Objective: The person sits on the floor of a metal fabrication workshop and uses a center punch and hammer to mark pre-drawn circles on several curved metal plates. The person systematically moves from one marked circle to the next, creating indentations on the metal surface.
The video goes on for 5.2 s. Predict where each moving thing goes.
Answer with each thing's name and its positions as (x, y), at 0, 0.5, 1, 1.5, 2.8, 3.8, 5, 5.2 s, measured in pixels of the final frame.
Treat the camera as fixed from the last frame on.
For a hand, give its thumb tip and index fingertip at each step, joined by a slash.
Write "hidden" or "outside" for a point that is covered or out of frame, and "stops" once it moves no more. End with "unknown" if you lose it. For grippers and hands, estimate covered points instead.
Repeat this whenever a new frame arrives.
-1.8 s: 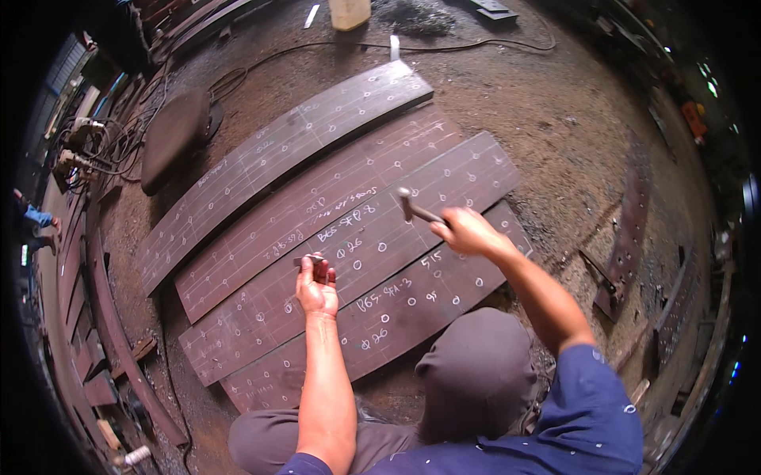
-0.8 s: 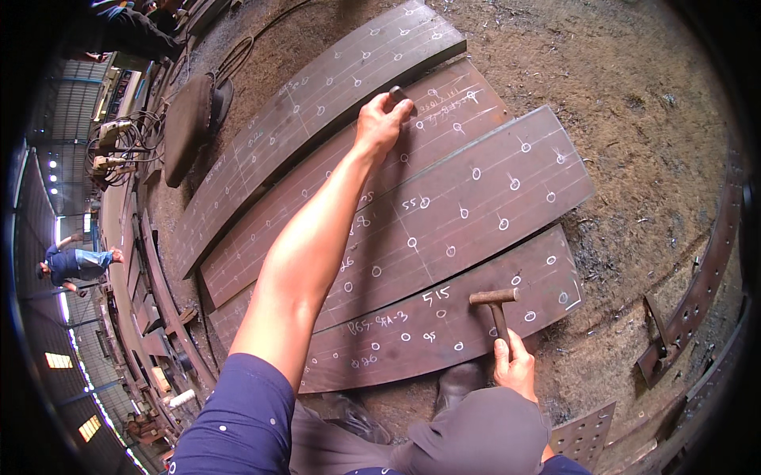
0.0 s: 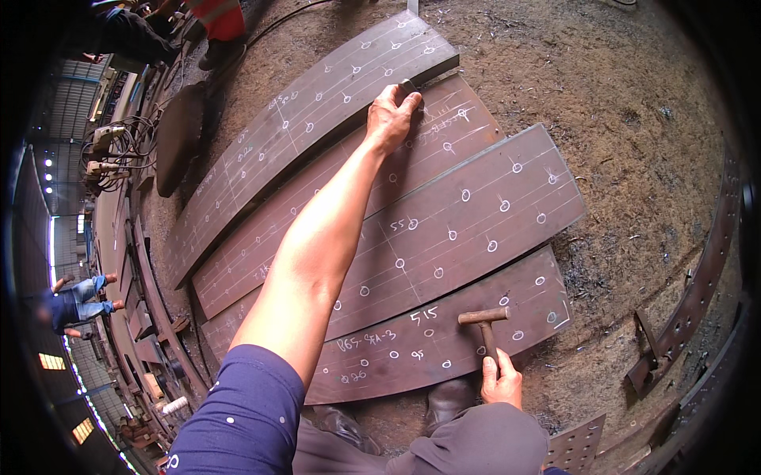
metal hammer: (487, 335) (489, 335) (488, 335) (489, 335) (453, 139) (514, 319) (515, 318) (513, 281)
steel center punch: (408, 91) (410, 92) (409, 91) (411, 90) (428, 99) (449, 90) (452, 92) (454, 98)
left hand: (421, 95)/(406, 92) (424, 96)/(405, 91) (424, 95)/(402, 91) (425, 95)/(407, 90) (433, 104)/(420, 94) (462, 98)/(444, 87) (465, 102)/(451, 89) (463, 108)/(451, 93)
right hand: (487, 358)/(494, 347) (487, 358)/(493, 348) (487, 359)/(493, 348) (488, 360)/(494, 348) (461, 180)/(469, 163) (510, 345)/(519, 327) (511, 344)/(520, 329) (512, 310)/(519, 292)

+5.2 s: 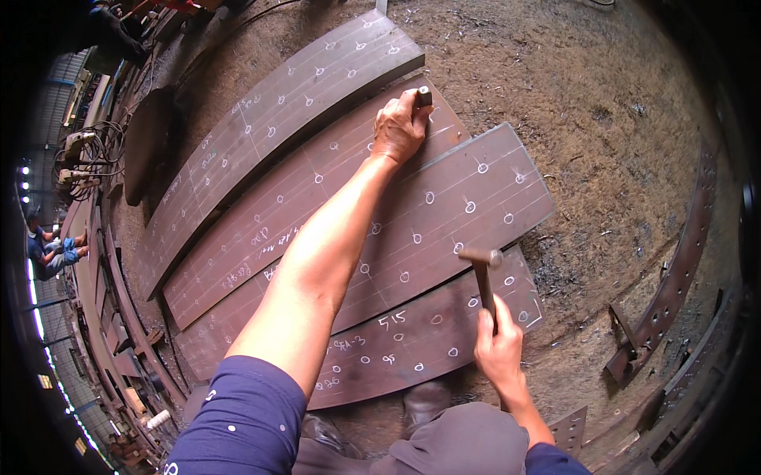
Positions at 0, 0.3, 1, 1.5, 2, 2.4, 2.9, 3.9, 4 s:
metal hammer: (484, 283) (505, 106) (492, 277) (484, 317) (484, 318) (485, 318) (485, 318) (484, 310) (484, 305)
steel center punch: (423, 99) (437, 100) (422, 96) (404, 123) (405, 124) (407, 124) (407, 124) (411, 132) (411, 134)
left hand: (432, 108)/(420, 93) (439, 111)/(428, 95) (430, 108)/(419, 94) (412, 131)/(406, 125) (416, 134)/(406, 128) (416, 134)/(404, 128) (417, 134)/(406, 127) (420, 145)/(406, 133) (421, 147)/(407, 134)
right hand: (484, 312)/(490, 293) (504, 161)/(513, 137) (489, 307)/(499, 288) (479, 343)/(491, 327) (478, 344)/(489, 328) (478, 344)/(489, 328) (478, 344)/(491, 329) (481, 339)/(490, 324) (481, 335)/(489, 320)

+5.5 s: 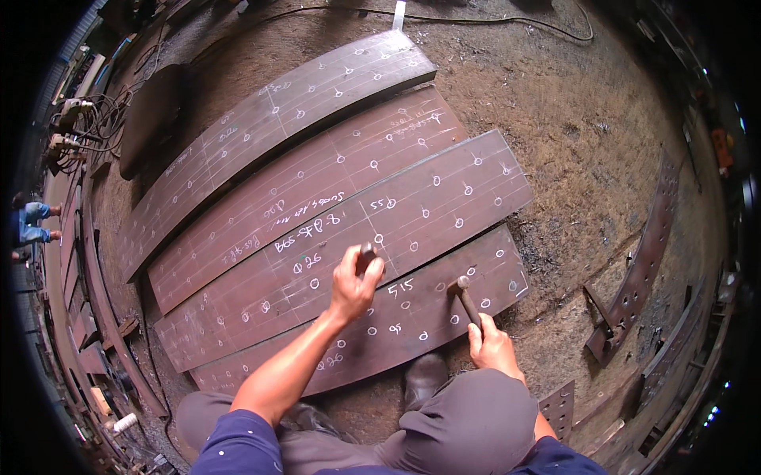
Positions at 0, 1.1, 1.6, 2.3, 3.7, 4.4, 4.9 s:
metal hammer: (467, 303) (445, 279) (459, 294) (462, 302) (475, 284) (470, 261) (455, 267)
steel center punch: (366, 255) (409, 314) (378, 306) (413, 164) (289, 415) (276, 453) (277, 465)
left hand: (378, 259)/(373, 255) (421, 329)/(420, 311) (389, 313)/(381, 309) (420, 177)/(409, 165) (295, 430)/(276, 416) (281, 462)/(262, 450) outside/(259, 463)
right hand: (472, 329)/(479, 316) (478, 296)/(481, 294) (475, 318)/(487, 318) (475, 327)/(481, 319) (490, 301)/(499, 303) (492, 270)/(504, 264) (479, 282)/(493, 278)

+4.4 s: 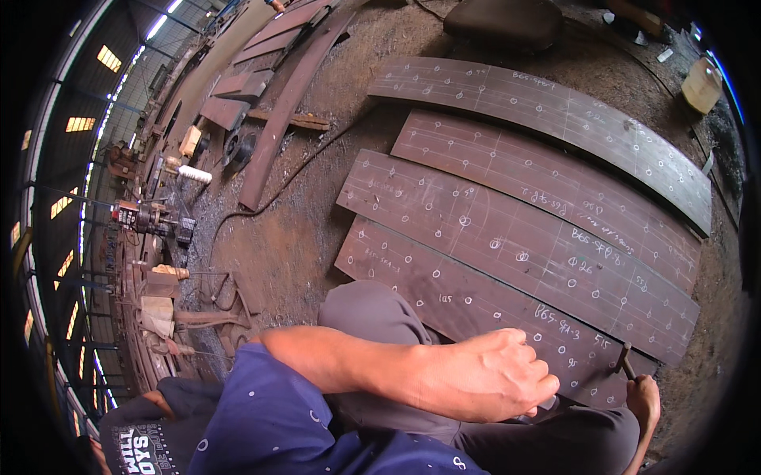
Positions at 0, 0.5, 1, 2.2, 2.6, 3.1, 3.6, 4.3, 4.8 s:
metal hammer: (628, 367) (623, 362) (609, 378) (588, 394) (587, 395) (588, 395) (589, 395) hidden (606, 395)
steel center punch: (547, 401) (532, 413) (564, 322) (688, 298) (688, 298) (687, 299) (687, 300) (683, 311) (685, 305)
left hand: (530, 410)/(524, 389) (507, 430)/(517, 401) (566, 337)/(559, 318) (687, 309)/(683, 295) (686, 309)/(683, 297) (685, 309)/(681, 297) (684, 311)/(684, 299) stops
right hand: (632, 385)/(637, 388) (626, 384)/(629, 390) (607, 401)/(609, 407) (592, 414)/(595, 411) stops

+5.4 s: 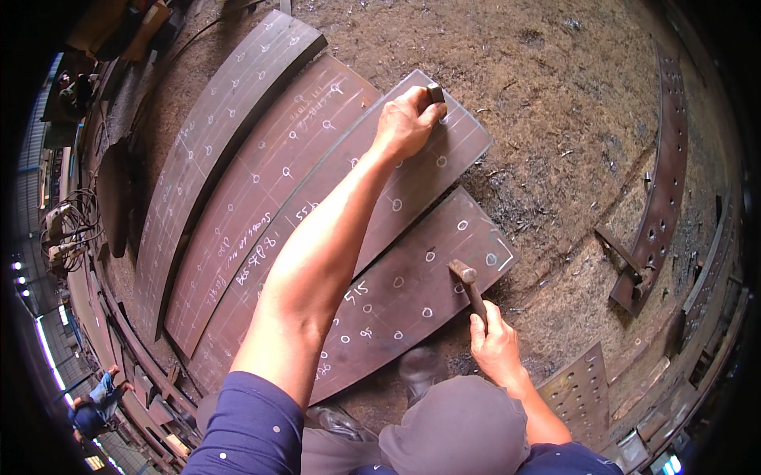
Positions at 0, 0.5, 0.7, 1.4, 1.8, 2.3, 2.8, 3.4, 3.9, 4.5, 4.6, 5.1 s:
metal hammer: (473, 292) (473, 292) (473, 291) (688, 193) (473, 225) (389, 289) (381, 294) stops
steel center punch: (435, 95) (436, 95) (437, 95) (444, 111) (428, 108) (215, 289) (165, 442) (184, 443) (170, 451) (162, 425) (159, 431) (147, 428)
left hand: (444, 107)/(433, 100) (445, 106)/(433, 100) (445, 106)/(433, 99) (446, 124)/(439, 108) (439, 119)/(427, 104) (221, 293)/(228, 282) (180, 453)/(169, 442) (176, 442)/(180, 439) (165, 452)/(166, 448) (154, 424)/(159, 416) (152, 431)/(154, 422) (142, 431)/(142, 429)
right hand: (475, 318)/(482, 301) (474, 318)/(483, 301) (474, 318)/(483, 301) (645, 214)/(648, 145) (475, 261)/(486, 237) (412, 300)/(409, 283) (138, 413)/(171, 408) (61, 330)/(61, 301) (74, 372)/(69, 348) (100, 410)/(93, 391) (103, 412)/(97, 395) (97, 408)/(90, 394)

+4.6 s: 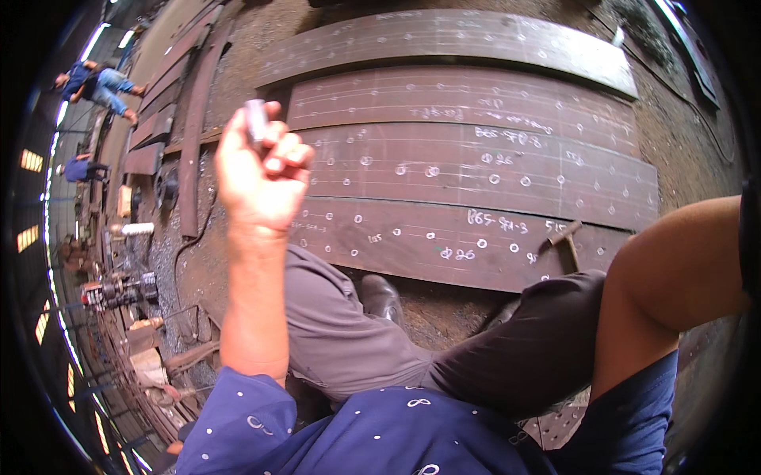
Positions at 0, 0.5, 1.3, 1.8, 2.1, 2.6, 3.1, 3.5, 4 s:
metal hammer: (571, 245) (571, 245) (566, 249) (564, 257) (559, 272) (559, 280) stops
steel center punch: (256, 122) (234, 105) (357, 94) (455, 159) (498, 175) (575, 141) stops
left hand: (242, 112)/(274, 106) (215, 99)/(228, 95) (345, 87)/(361, 71) (461, 158)/(459, 149) (504, 186)/(500, 178) (582, 152)/(573, 145) stops
right hand: outside outside (561, 281)/(575, 266) (558, 284)/(568, 275) (545, 284)/(538, 287) (554, 292)/(538, 294) stops

